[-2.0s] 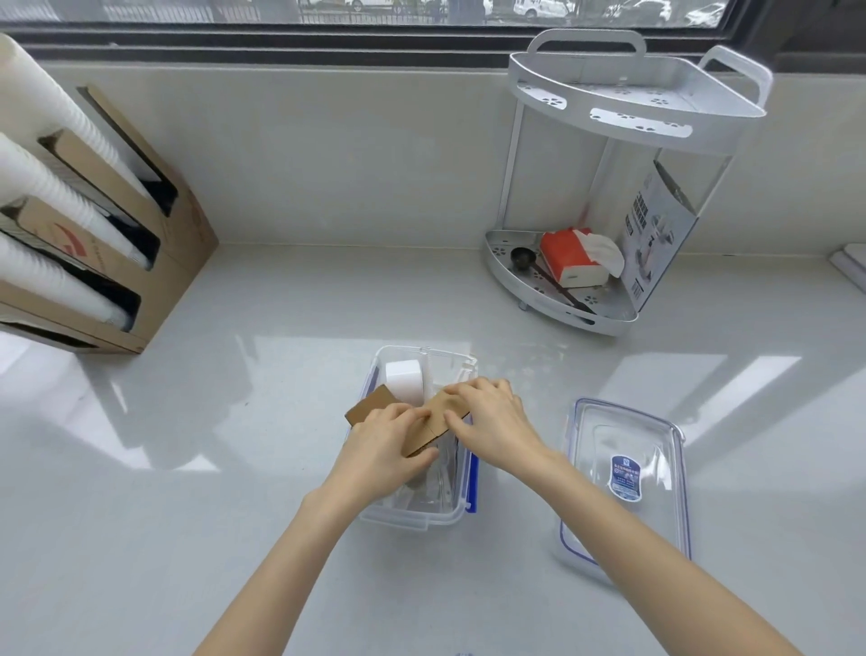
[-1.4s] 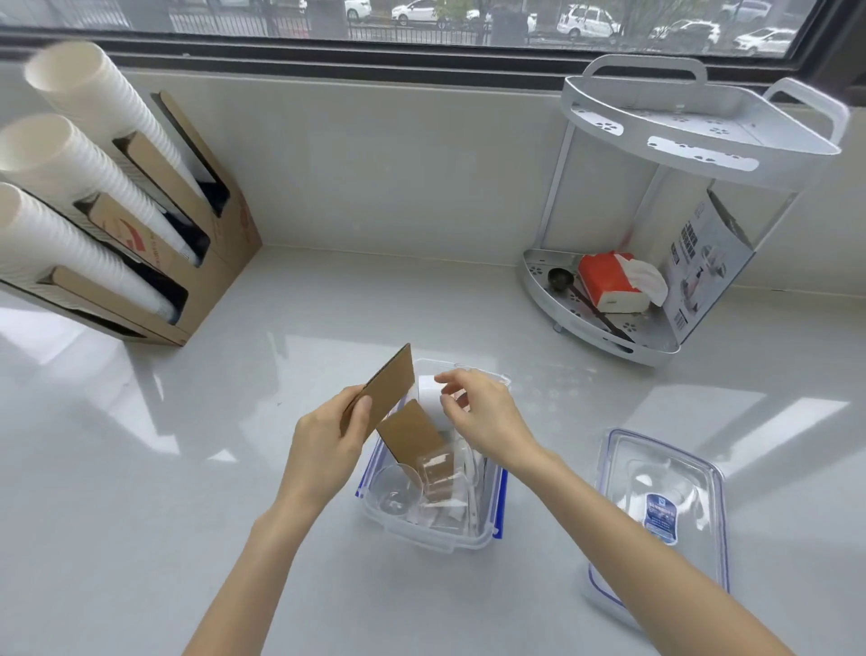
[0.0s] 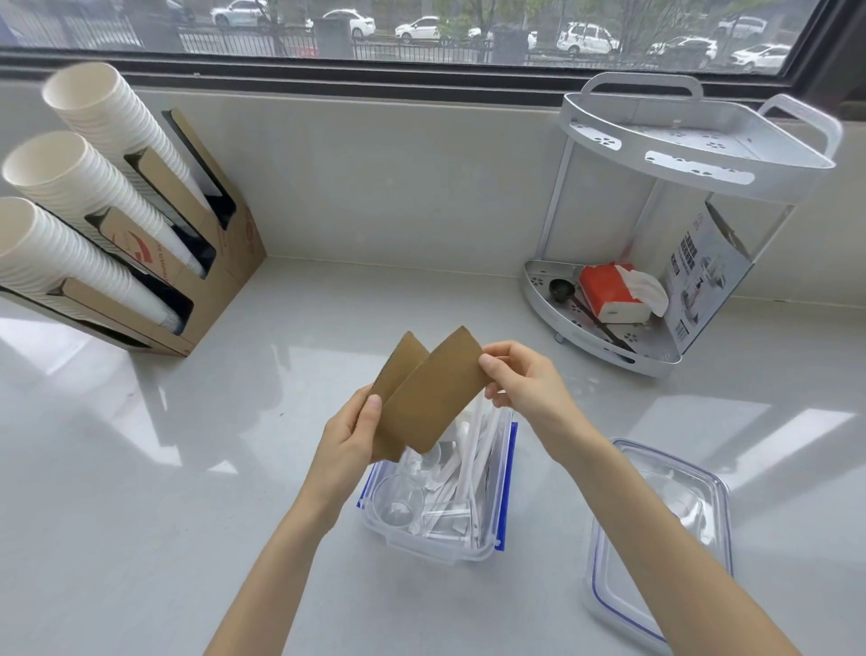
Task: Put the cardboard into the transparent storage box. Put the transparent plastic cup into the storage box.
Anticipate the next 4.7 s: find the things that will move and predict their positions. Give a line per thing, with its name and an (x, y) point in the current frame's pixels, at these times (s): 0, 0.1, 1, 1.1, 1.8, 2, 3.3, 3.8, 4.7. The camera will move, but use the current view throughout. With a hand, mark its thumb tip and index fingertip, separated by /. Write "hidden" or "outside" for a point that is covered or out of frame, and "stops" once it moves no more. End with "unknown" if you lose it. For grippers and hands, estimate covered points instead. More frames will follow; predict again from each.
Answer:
brown cardboard sleeve: (396, 376) (412, 370) (366, 404) (363, 410) (370, 422) (401, 428) stops
brown cardboard sleeve: (436, 390) (432, 403) (367, 405) (363, 411) (371, 423) (401, 429) (406, 433) stops
transparent plastic cup: (399, 498) (399, 498) (399, 498) (399, 498) (437, 456) (451, 454) (472, 432) (481, 431) (475, 420)
transparent plastic cup: (445, 521) (445, 521) (445, 521) (445, 521) (445, 521) (445, 521) (445, 521) (453, 508) (445, 445)
left hand: (379, 393)/(408, 390) (396, 395)/(423, 395) (351, 408)/(364, 399) (346, 413)/(360, 404) (360, 424)/(374, 415) (383, 436)/(392, 410) (438, 464)/(437, 457) (460, 521)/(451, 480) (465, 466)/(446, 420)
right hand: (480, 359)/(472, 360) (469, 366)/(463, 366) (410, 438)/(413, 427) (402, 465)/(408, 447) (450, 427)/(445, 425) (470, 425)/(463, 420) (491, 409)/(486, 405) (495, 414)/(487, 409) (472, 405)/(470, 401)

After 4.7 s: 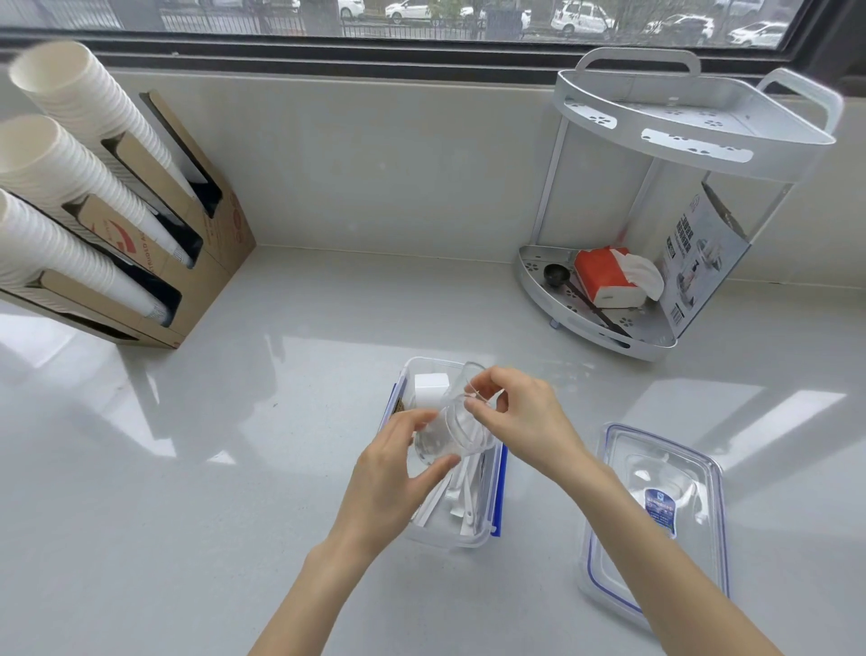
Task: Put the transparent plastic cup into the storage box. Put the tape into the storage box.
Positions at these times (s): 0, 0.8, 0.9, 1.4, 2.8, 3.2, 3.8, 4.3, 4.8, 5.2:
transparent plastic cup: (470, 408) (461, 382) (446, 399) (420, 413) (419, 452) (429, 466) (416, 480) stops
transparent plastic cup: (437, 436) (423, 422) (426, 425) (410, 428) (417, 456) (428, 470) (414, 486) stops
left hand: (460, 454)/(441, 409) (435, 442)/(416, 399) (438, 445)/(418, 402) (426, 445)/(406, 403) (429, 455)/(407, 403) (420, 500)/(423, 456) (423, 401)/(420, 360) (430, 402)/(425, 363) (427, 408)/(423, 366) (420, 402)/(427, 381)
right hand: (466, 394)/(465, 389) (492, 371)/(475, 372) (463, 400)/(449, 401) (429, 425)/(420, 425) (445, 480)/(440, 469) (448, 476)/(459, 478) (455, 407)/(460, 387) (442, 400)/(442, 384) (445, 423)/(430, 415) (437, 405)/(421, 395)

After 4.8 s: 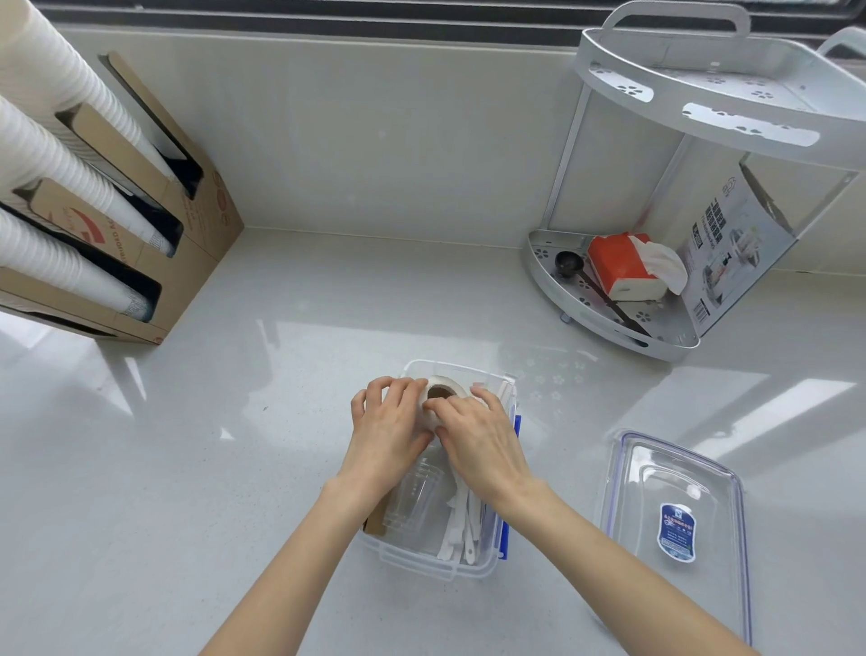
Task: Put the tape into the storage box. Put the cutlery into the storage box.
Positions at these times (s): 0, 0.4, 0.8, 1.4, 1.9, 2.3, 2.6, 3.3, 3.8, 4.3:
bunch of white wrapped straws: (463, 514) (463, 514) (463, 514) (505, 467) (510, 472) (517, 471) (516, 482) (486, 492) (455, 522) (475, 580)
black plastic fork and spoon: hidden hidden hidden hidden hidden hidden hidden (471, 484) (455, 444) (461, 457)
white plastic spoon: hidden hidden hidden hidden hidden hidden hidden hidden (428, 428) (440, 450)
left hand: (428, 417)/(424, 371) (421, 412)/(428, 386) (474, 444)/(452, 434) (489, 471)/(479, 455) (494, 471)/(485, 464) (507, 466)/(502, 453) (514, 469)/(526, 443) (501, 434)/(512, 409) (462, 427)/(470, 424) (493, 450)/(473, 456)
right hand: (447, 434)/(431, 425) (438, 416)/(422, 404) (505, 406)/(494, 386) (507, 428)/(514, 411) (508, 427)/(515, 414) (506, 426)/(515, 414) (507, 425)/(514, 405) (450, 400)/(449, 384) (563, 321)/(538, 332) (455, 375)/(432, 406)

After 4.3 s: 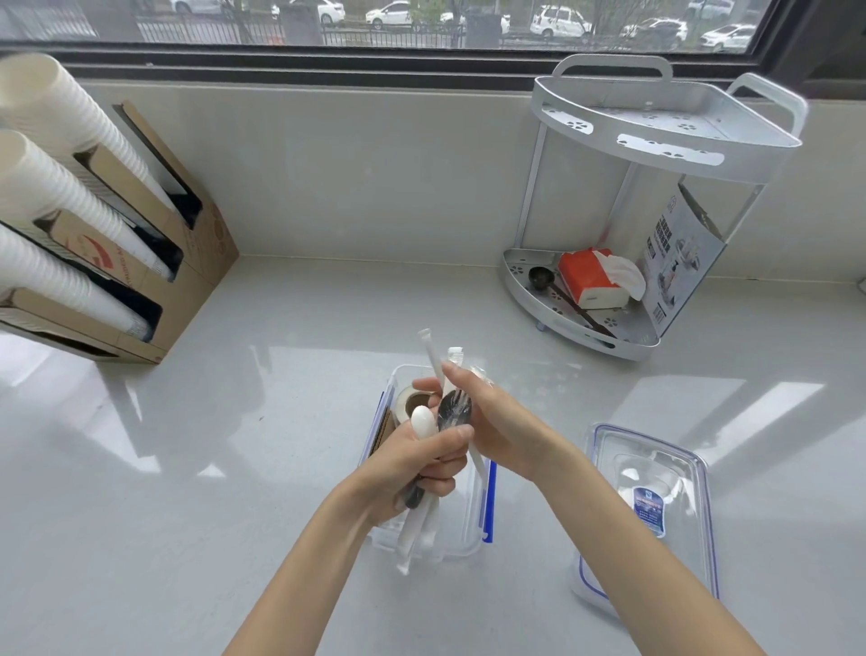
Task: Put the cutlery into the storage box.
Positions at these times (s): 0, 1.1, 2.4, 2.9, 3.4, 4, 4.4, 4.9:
bunch of white wrapped straws: (436, 453) (462, 438) (445, 473) (457, 493) (456, 497) (455, 488) (466, 492) (466, 492)
black plastic fork and spoon: (442, 436) (422, 409) (367, 423) (369, 428) (366, 429) (367, 428) (382, 432) (433, 444)
white plastic spoon: (424, 430) (400, 416) (355, 439) (356, 443) (353, 445) (353, 445) (366, 438) (420, 445)
left hand: (471, 428)/(453, 434) (420, 383)/(430, 402) (372, 389)/(376, 411) (374, 393)/(376, 418) (371, 394)/(374, 417) (374, 394)/(375, 416) (389, 398)/(394, 415) (448, 408)/(465, 425)
right hand: (435, 365)/(416, 394) (496, 338)/(471, 359) (422, 459)/(445, 476) (464, 430)/(468, 390) (462, 495)/(470, 449) (450, 465)/(461, 467) (436, 422)/(425, 421) (435, 387)/(436, 388)

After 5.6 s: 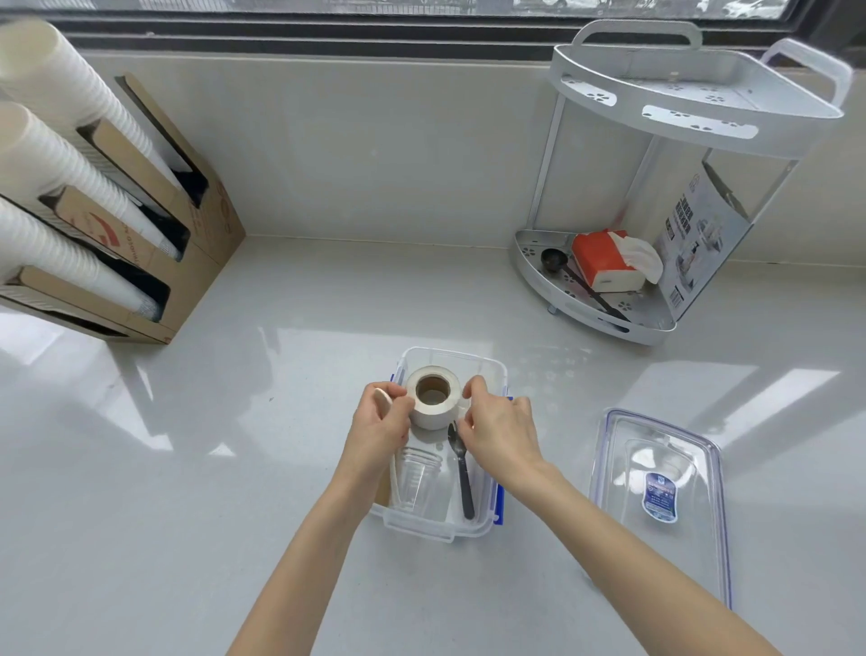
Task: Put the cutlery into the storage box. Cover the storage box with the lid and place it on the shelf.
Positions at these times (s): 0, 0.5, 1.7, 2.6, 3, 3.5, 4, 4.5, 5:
white plastic spoon: (391, 433) (437, 422) (460, 425) (454, 442) (454, 442) (454, 442) hidden hidden hidden
clear lid with blue label: (660, 503) (660, 503) (660, 503) (661, 510) (651, 506) (622, 433) (489, 406) (440, 430) (466, 431)
transparent storage box with blue latches: (438, 446) (438, 446) (438, 446) (438, 446) (438, 446) (438, 446) (438, 446) (438, 446) (462, 447)
left hand: (402, 397)/(409, 398) (430, 396)/(446, 391) (462, 402)/(467, 392) (585, 477)/(580, 461) (583, 484)/(581, 485) (565, 412)/(553, 376) (433, 394)/(423, 368) (389, 423)/(386, 398) (420, 434)/(404, 413)
right hand: (468, 406)/(466, 390) (469, 398)/(462, 383) (487, 392)/(473, 382) (703, 509)/(733, 511) (689, 511)/(713, 515) (671, 452)/(678, 439) (538, 413)/(543, 385) (490, 440)/(501, 404) (507, 431)/(523, 400)

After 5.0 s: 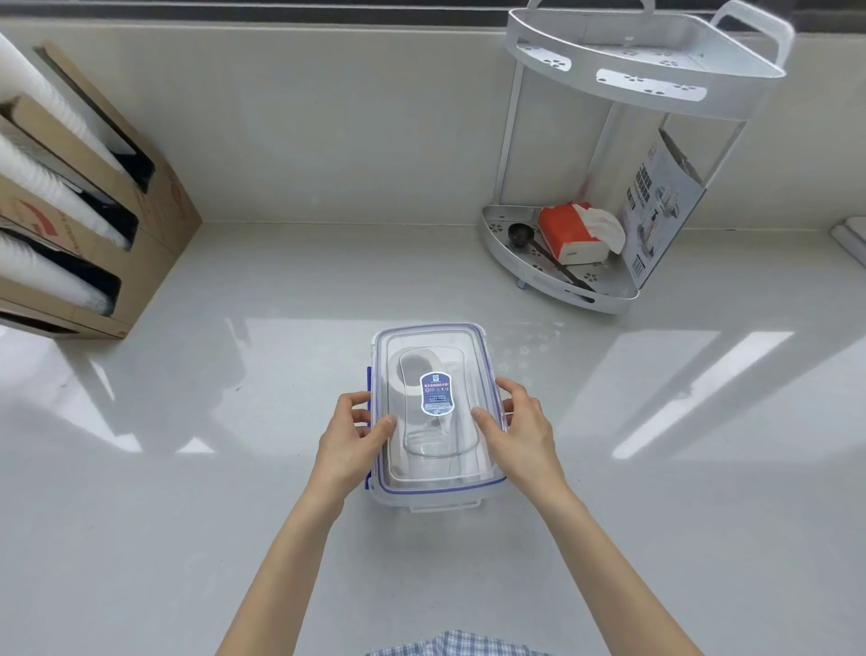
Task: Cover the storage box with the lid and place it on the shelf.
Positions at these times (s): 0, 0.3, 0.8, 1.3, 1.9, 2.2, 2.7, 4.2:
clear lid with blue label: (436, 407) (437, 404) (438, 404) (437, 405) (436, 404) (436, 403) (437, 402) (489, 315)
transparent storage box with blue latches: (434, 423) (435, 420) (437, 420) (436, 420) (435, 419) (435, 418) (436, 417) (485, 345)
left hand: (391, 413)/(374, 394) (390, 411)/(375, 390) (388, 410)/(374, 387) (387, 409)/(373, 384) (391, 408)/(373, 384) (391, 408)/(349, 388) (388, 408)/(373, 384) (424, 319)/(409, 297)
right hand: (477, 405)/(493, 373) (478, 403)/(492, 377) (479, 406)/(502, 394) (488, 402)/(500, 379) (490, 397)/(497, 371) (488, 397)/(497, 371) (489, 396)/(500, 371) (546, 318)/(537, 308)

